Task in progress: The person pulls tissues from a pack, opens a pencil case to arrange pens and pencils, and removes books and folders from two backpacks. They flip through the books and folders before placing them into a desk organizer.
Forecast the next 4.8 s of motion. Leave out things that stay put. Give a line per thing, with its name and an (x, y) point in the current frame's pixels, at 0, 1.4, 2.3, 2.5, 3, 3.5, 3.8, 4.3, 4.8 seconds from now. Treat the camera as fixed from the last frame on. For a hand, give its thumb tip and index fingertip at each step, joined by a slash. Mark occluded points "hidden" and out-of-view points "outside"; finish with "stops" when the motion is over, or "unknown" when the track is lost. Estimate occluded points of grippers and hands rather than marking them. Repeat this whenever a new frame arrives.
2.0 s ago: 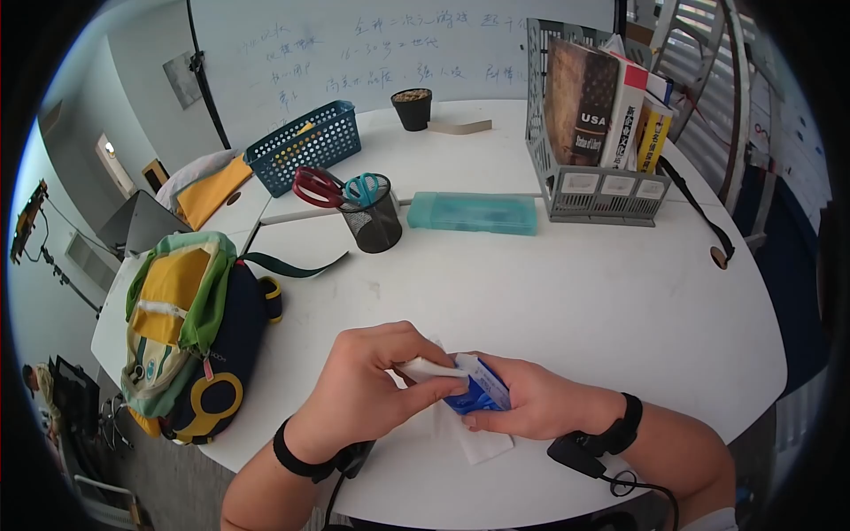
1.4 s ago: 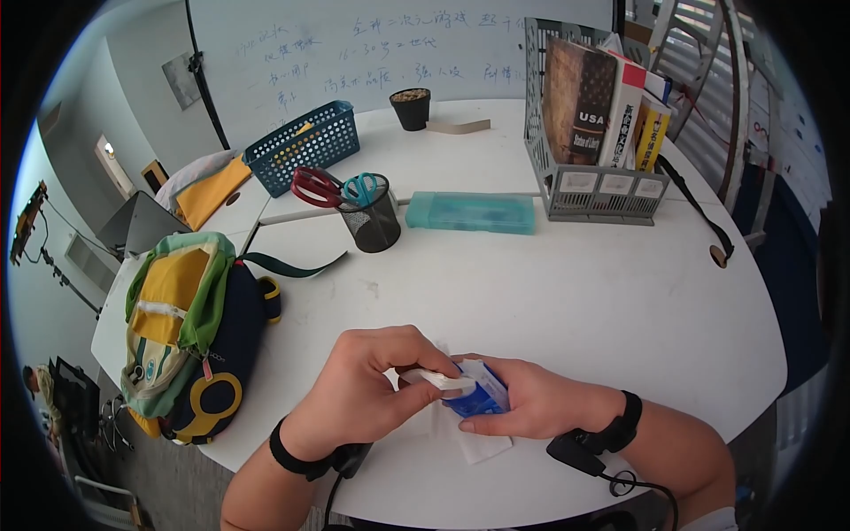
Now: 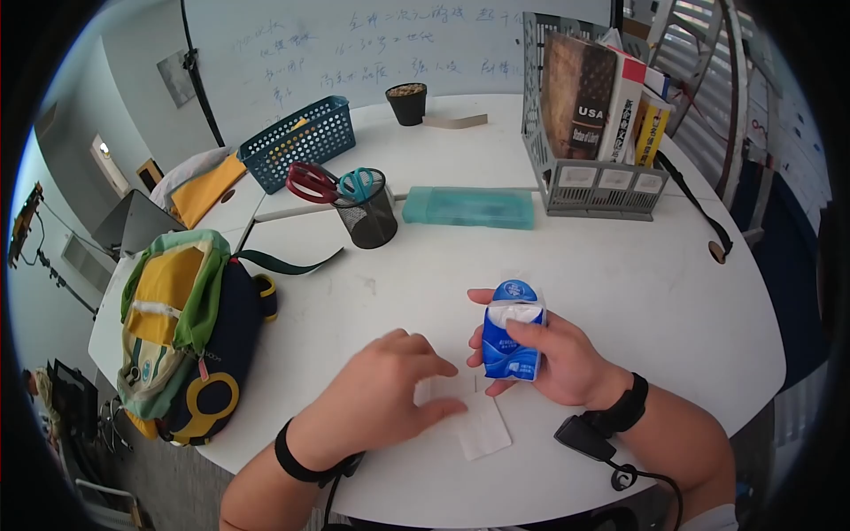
blue tissue pack: (513, 339) (484, 381) (467, 373) (463, 374) (480, 376) (479, 375) (487, 372) (495, 365) (499, 353)
folded white tissue: (478, 423) (441, 359) (415, 363) (415, 360) (432, 356) (460, 365) (477, 363) hidden hidden
folded white tissue: (458, 385) (458, 385) (458, 385) (458, 385) (458, 385) (458, 385) (458, 385) (458, 385) (451, 417)
left hand: (453, 406)/(452, 377) (426, 367)/(411, 353) (432, 367)/(407, 358) (435, 365)/(409, 359) (452, 380)/(446, 339) (446, 374)/(444, 345) (451, 380)/(466, 368) (442, 380)/(446, 352) (439, 426)/(436, 399)
right hand: (511, 316)/(473, 304) (480, 424)/(450, 372) (471, 382)/(447, 362) (476, 368)/(444, 353) (480, 352)/(449, 370) (464, 407)/(449, 378) (466, 403)/(450, 374) (482, 356)/(456, 353) (492, 345)/(462, 330)

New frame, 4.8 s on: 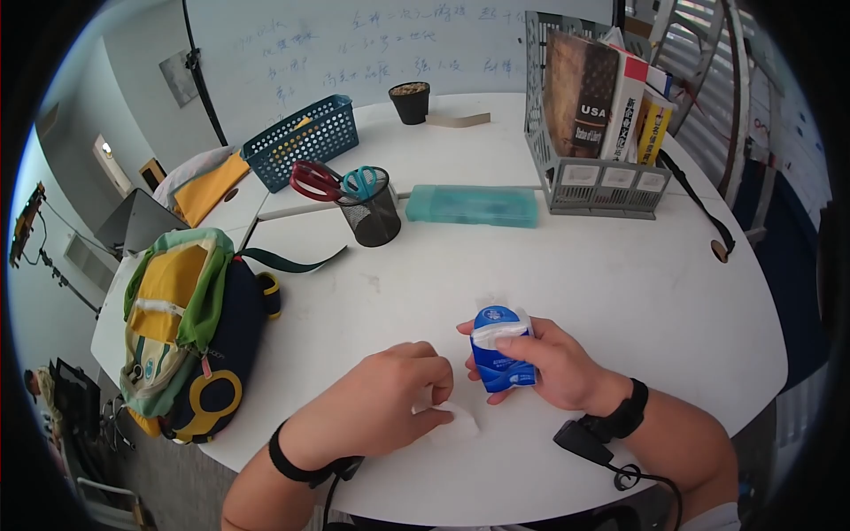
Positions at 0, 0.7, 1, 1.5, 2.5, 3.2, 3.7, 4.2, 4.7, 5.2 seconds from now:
blue tissue pack: (502, 350) (496, 349) (494, 351) (488, 368) (495, 370) (495, 378) (506, 368) (504, 362) (497, 373) (491, 372)
folded white tissue: (454, 414) (443, 358) (457, 400) (457, 400) (457, 400) (457, 400) (457, 400) (435, 360) (455, 362) (444, 362)
left hand: (442, 423)/(439, 396) (421, 367)/(413, 341) (440, 394)/(443, 337) (442, 373)/(442, 369) (458, 369)/(448, 368) (470, 425)/(487, 406) (434, 384)/(429, 344) (424, 397)/(418, 379) (442, 374)/(441, 354) (440, 378)/(424, 357)
right hand: (495, 342)/(465, 328) (481, 367)/(464, 332) (480, 376)/(463, 340) (476, 390)/(451, 353) (480, 381)/(452, 352) (479, 426)/(458, 381) (488, 413)/(466, 372) (491, 395)/(460, 359) (487, 417)/(454, 374) (478, 414)/(456, 380)

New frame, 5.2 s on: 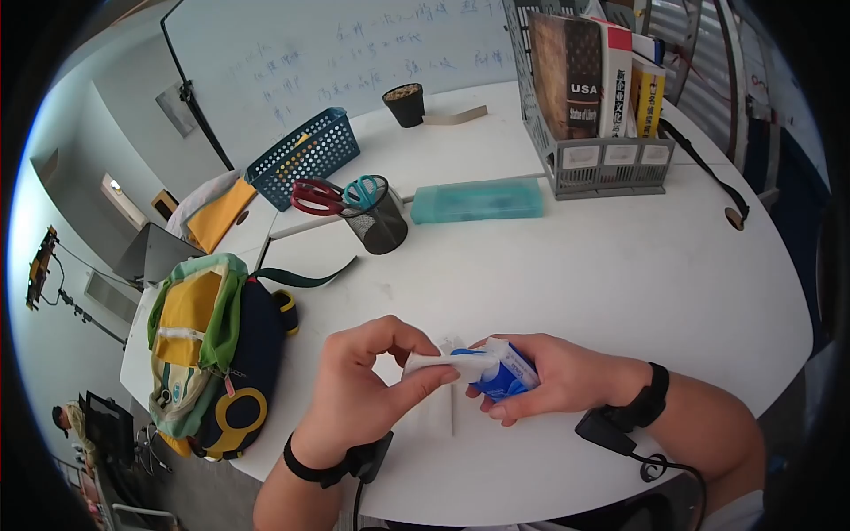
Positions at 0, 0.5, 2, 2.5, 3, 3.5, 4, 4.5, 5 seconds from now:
folded white tissue: (448, 365) (442, 371) (485, 379) (485, 389) hidden hidden hidden hidden hidden
folded white tissue: (430, 412) (430, 412) (430, 412) (430, 412) (430, 412) (430, 412) (431, 421) (434, 361) (438, 373)
left hand: (449, 381)/(430, 360) (454, 373)/(428, 364) (467, 385)/(467, 375) (469, 375)/(467, 351) (475, 386)/(464, 354) (472, 388)/(468, 367) (430, 436)/(435, 392) (449, 376)/(435, 354) (465, 384)/(448, 366)
right hand: (490, 414)/(469, 380) (488, 426)/(468, 378) (484, 424)/(462, 385) (481, 415)/(464, 389) (484, 410)/(467, 386) (484, 402)/(465, 394) (499, 347)/(464, 371) (484, 415)/(472, 383) (484, 426)/(487, 401)

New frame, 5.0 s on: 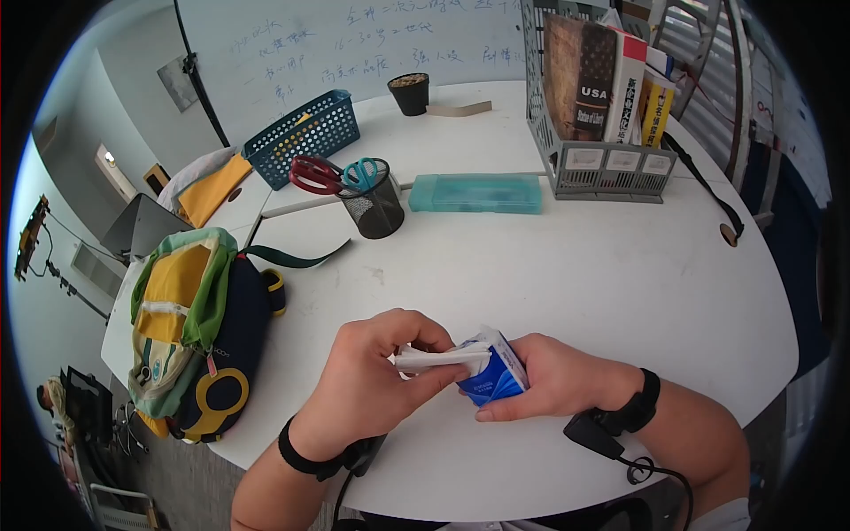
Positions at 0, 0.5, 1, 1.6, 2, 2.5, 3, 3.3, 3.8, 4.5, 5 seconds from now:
blue tissue pack: (493, 370) (489, 372) (492, 357) (489, 361) (498, 357) (502, 370) (507, 380) (510, 381) (510, 385) (507, 390) (508, 401)
folded white tissue: (442, 358) (431, 348) (441, 334) (451, 393) (465, 403) (437, 397) (468, 370) (467, 372) (492, 392) (484, 393) (474, 389)
left hand: (460, 374)/(444, 355) (461, 354)/(435, 346) (434, 344)/(402, 318) (433, 391)/(447, 376) (456, 414)/(478, 387) (433, 416)/(449, 385) (451, 377)/(409, 343) (464, 383)/(432, 334) (472, 398)/(477, 400) (468, 391)/(481, 384) (480, 410)/(487, 404)
right hand: (477, 419)/(478, 394) (472, 413)/(465, 371) (477, 375)/(466, 357) (486, 374)/(459, 346) (481, 401)/(454, 349) (484, 427)/(467, 377) (493, 436)/(472, 396) (499, 443)/(474, 401) (489, 435)/(471, 404) (494, 438)/(484, 420) (484, 437)/(490, 430)

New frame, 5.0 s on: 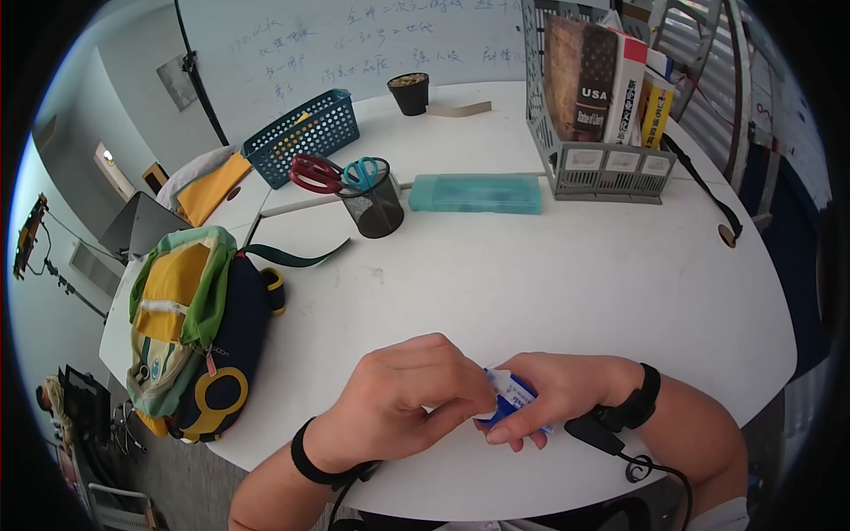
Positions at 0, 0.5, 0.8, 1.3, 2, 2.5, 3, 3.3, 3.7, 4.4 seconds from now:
blue tissue pack: (509, 400) (512, 401) (510, 401) (506, 396) (510, 395) (511, 389) (501, 405) (497, 382) (497, 375) (605, 269)
folded white tissue: (475, 388) (465, 385) (471, 386) (481, 379) (502, 385) (511, 377) hidden hidden hidden hidden
left hand: (481, 409)/(488, 403) (454, 390)/(437, 362) (480, 398)/(462, 365) (462, 386)/(450, 369) (471, 398)/(487, 402) (471, 390)/(479, 391) (480, 391)/(480, 330) (466, 374)/(475, 339) (470, 388)/(489, 376) (444, 326)/(442, 297)
right hand: (485, 436)/(490, 429) (499, 357)/(473, 411) (497, 356)/(473, 413) (497, 361)/(460, 398) (506, 371)/(467, 401) (489, 396)/(461, 402) (478, 404)/(458, 411) (473, 390)/(463, 383) (501, 348)/(464, 363) (596, 270)/(599, 253)

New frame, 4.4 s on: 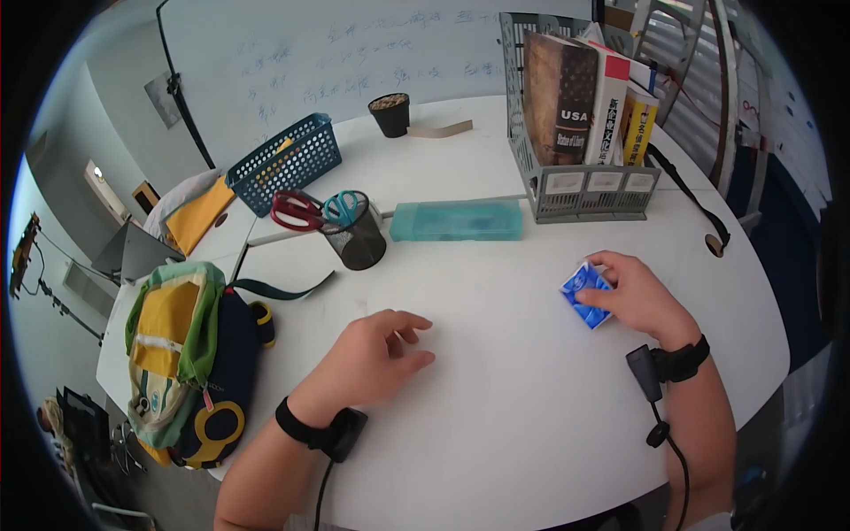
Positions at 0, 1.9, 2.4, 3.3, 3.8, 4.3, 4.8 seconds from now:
blue tissue pack: (587, 295) (611, 278) stops

